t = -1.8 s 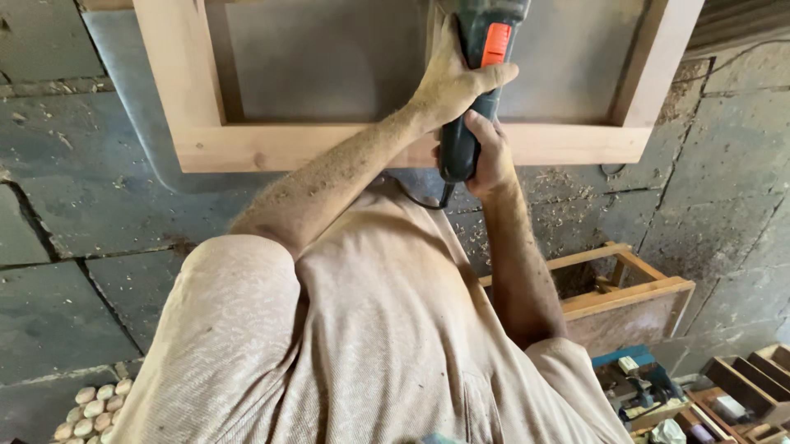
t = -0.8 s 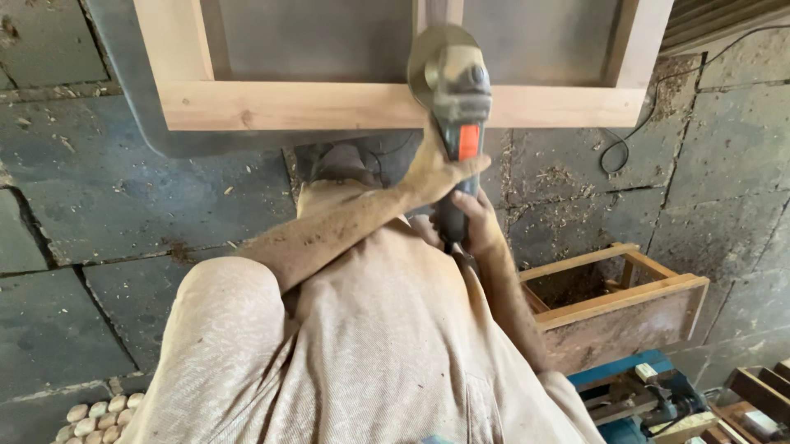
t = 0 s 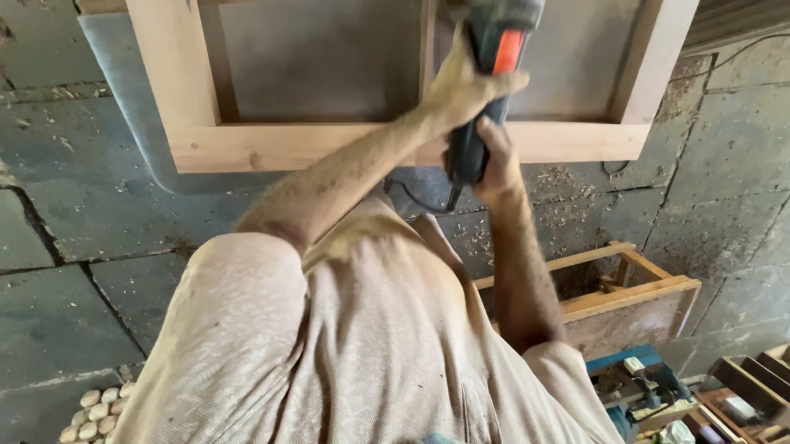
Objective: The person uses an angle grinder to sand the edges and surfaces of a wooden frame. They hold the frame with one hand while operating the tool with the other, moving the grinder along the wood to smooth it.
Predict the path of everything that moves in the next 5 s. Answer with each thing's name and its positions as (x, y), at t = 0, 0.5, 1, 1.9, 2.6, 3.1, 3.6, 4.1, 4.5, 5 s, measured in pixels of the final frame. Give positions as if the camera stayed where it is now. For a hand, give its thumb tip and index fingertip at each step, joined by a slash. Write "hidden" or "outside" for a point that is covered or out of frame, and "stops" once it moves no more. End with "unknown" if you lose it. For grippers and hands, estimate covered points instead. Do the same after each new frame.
dark angle grinder with orange switch: (491, 68) (470, 53) (453, 79) (481, 170) (498, 33) (466, 88) (458, 146) (468, 176) (481, 30) (460, 61)
left hand: (522, 80)/(488, 24) (502, 62)/(467, 9) (481, 91)/(445, 47) (504, 193)/(477, 134) (527, 39)/outside (493, 100)/(459, 56) (484, 165)/(448, 113) (493, 196)/(463, 138) (511, 45)/(482, 10) (489, 68)/(451, 24)
right hand: (484, 122)/(460, 120) (466, 111)/(450, 109) (452, 137)/(439, 133) (469, 220)/(457, 207) (487, 90)/(471, 86) (462, 144)/(447, 141) (459, 200)/(449, 187) (461, 224)/(452, 209) (472, 94)/(456, 91) (455, 120)/(444, 115)

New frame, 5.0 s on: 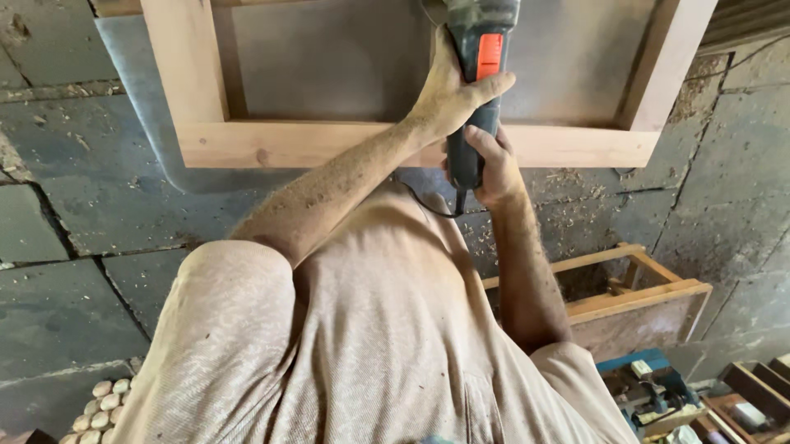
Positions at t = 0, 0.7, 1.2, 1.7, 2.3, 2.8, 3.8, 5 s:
dark angle grinder with orange switch: (479, 68) (477, 131) (494, 71) (507, 75) (475, 136) (499, 77) (470, 94) (508, 44)
left hand: (509, 76)/(472, 30) (506, 151)/(475, 96) (523, 92)/(489, 38) (533, 85)/(496, 32) (504, 159)/(471, 105) (530, 95)/(495, 34) (498, 108)/(460, 60) (538, 55)/outside
right hand: (472, 128)/(461, 122) (474, 189)/(464, 177) (483, 140)/(469, 131) (493, 131)/(480, 124) (470, 198)/(460, 178) (489, 142)/(475, 136) (464, 155)/(454, 147) (496, 106)/(486, 96)

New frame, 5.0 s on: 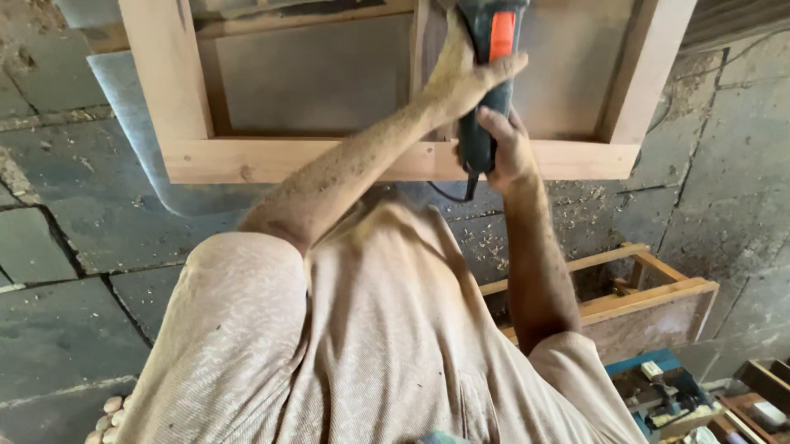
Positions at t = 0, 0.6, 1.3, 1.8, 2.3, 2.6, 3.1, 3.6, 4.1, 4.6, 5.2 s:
dark angle grinder with orange switch: (491, 52) (463, 131) (471, 89) (455, 65) (458, 176) (532, 184) (372, 181) (219, 186) (423, 186) (564, 171) (477, 187)
left hand: (522, 60)/(479, 9) (487, 148)/(455, 98) (503, 106)/(469, 49) (484, 73)/(446, 20) (485, 194)/(444, 141) (551, 208)/(537, 157) (395, 196)/(359, 145) (232, 196)/(192, 165) (448, 204)/(407, 152) (586, 190)/(558, 130) (501, 207)/(450, 141)
right hand: (484, 112)/(474, 103) (460, 189)/(452, 174) (461, 152)/(450, 142) (445, 125)/(439, 114) (457, 232)/(450, 211) (509, 235)/(490, 222) (375, 238)/(370, 216) (253, 245)/(264, 193) (425, 244)/(425, 209) (545, 221)/(526, 203) (464, 236)/(449, 222)

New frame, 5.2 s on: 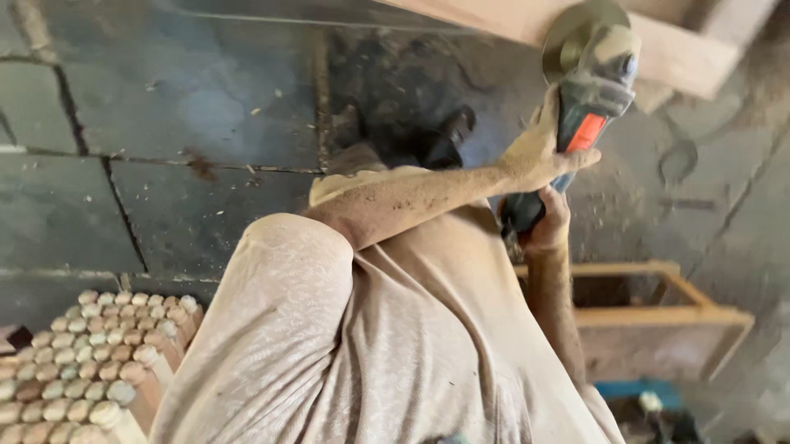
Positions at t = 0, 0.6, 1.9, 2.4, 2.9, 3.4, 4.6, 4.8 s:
dark angle grinder with orange switch: (574, 136) outside (653, 77) (665, 34) (611, 116) (585, 212) (612, 200) (598, 221)
left hand: (596, 160)/(556, 83) (281, 4)/outside (677, 97)/(673, 31) (685, 54)/(679, 1) (626, 142)/(596, 61) (598, 237)/(584, 159) (618, 228)/(617, 146) (600, 247)/(599, 171)
right hand: (545, 185)/(529, 171) (284, 80)/(298, 50) (609, 125)/(596, 112) (623, 88)/(610, 78) (575, 166)/(571, 149) (545, 247)/(539, 227) (573, 240)/(558, 219) (551, 255)/(549, 231)

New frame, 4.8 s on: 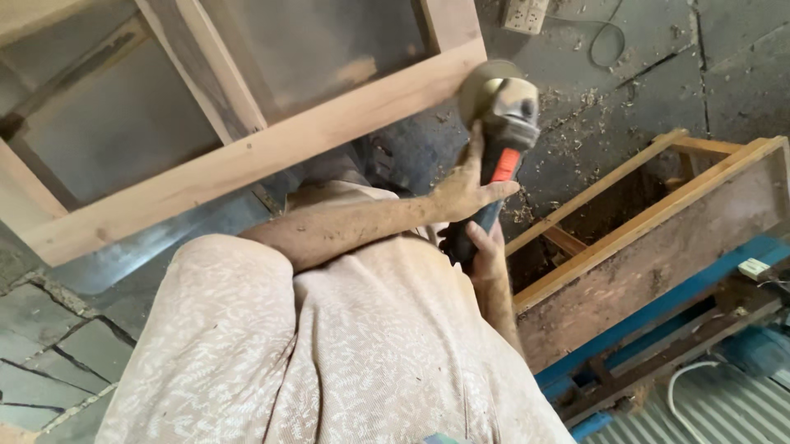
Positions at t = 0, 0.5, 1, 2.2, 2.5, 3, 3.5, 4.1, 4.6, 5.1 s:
dark angle grinder with orange switch: (497, 164) (508, 130) (446, 62) (305, 25) (194, 77) (78, 114) (223, 33) outside outside outside
wooden frame with center crossbar: (197, 59) (213, 47) (231, 86) stops
left hand: (514, 186)/(472, 119) (283, 174)/(219, 117) (354, 147)/(317, 89) (330, 18)/outside (209, 72)/(184, 57) (67, 101)/(63, 88) (238, 25)/(208, 1) outside outside outside
right hand: (471, 224)/(468, 199) (478, 198)/(476, 175) (431, 136)/(430, 113) (330, 81)/(319, 86) (234, 126)/(236, 128) (122, 158)/(137, 135) (257, 94)/(262, 90) (364, 59)/(362, 53) (450, 24)/(437, 29) (457, 14)/(436, 25)

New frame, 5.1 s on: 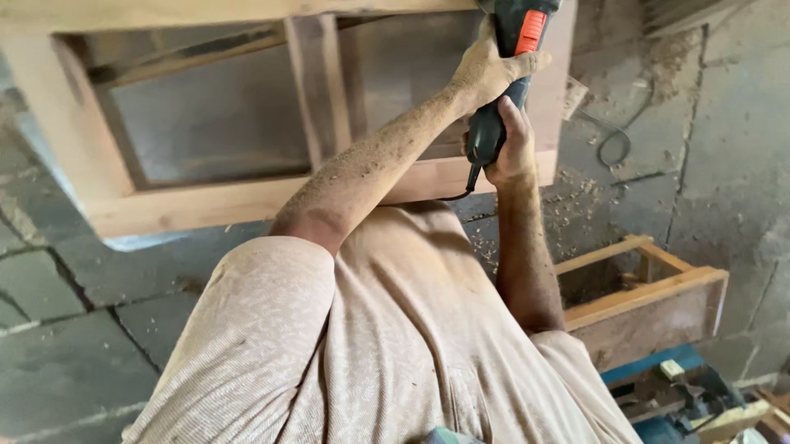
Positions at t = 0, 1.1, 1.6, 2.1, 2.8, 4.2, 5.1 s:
dark angle grinder with orange switch: (516, 47) (160, 63) (390, 87) (418, 183) (512, 349) (516, 347) (572, 349)
wooden frame with center crossbar: (321, 86) (321, 86) (321, 86) (321, 86) (321, 86) (274, 98) (323, 8)
left hand: (546, 58)/(508, 21) (161, 41)/(158, 25) (415, 95)/(383, 59) (446, 206)/(415, 157) (506, 367)/(525, 309) (276, 188)/(237, 133) (290, 98)/(325, 107)
right hand: (508, 98)/(486, 98) (180, 105)/(199, 83) (389, 147)/(384, 136) (417, 242)/(413, 216) (428, 401)/(455, 379) (466, 380)/(472, 333) (530, 373)/(536, 333)

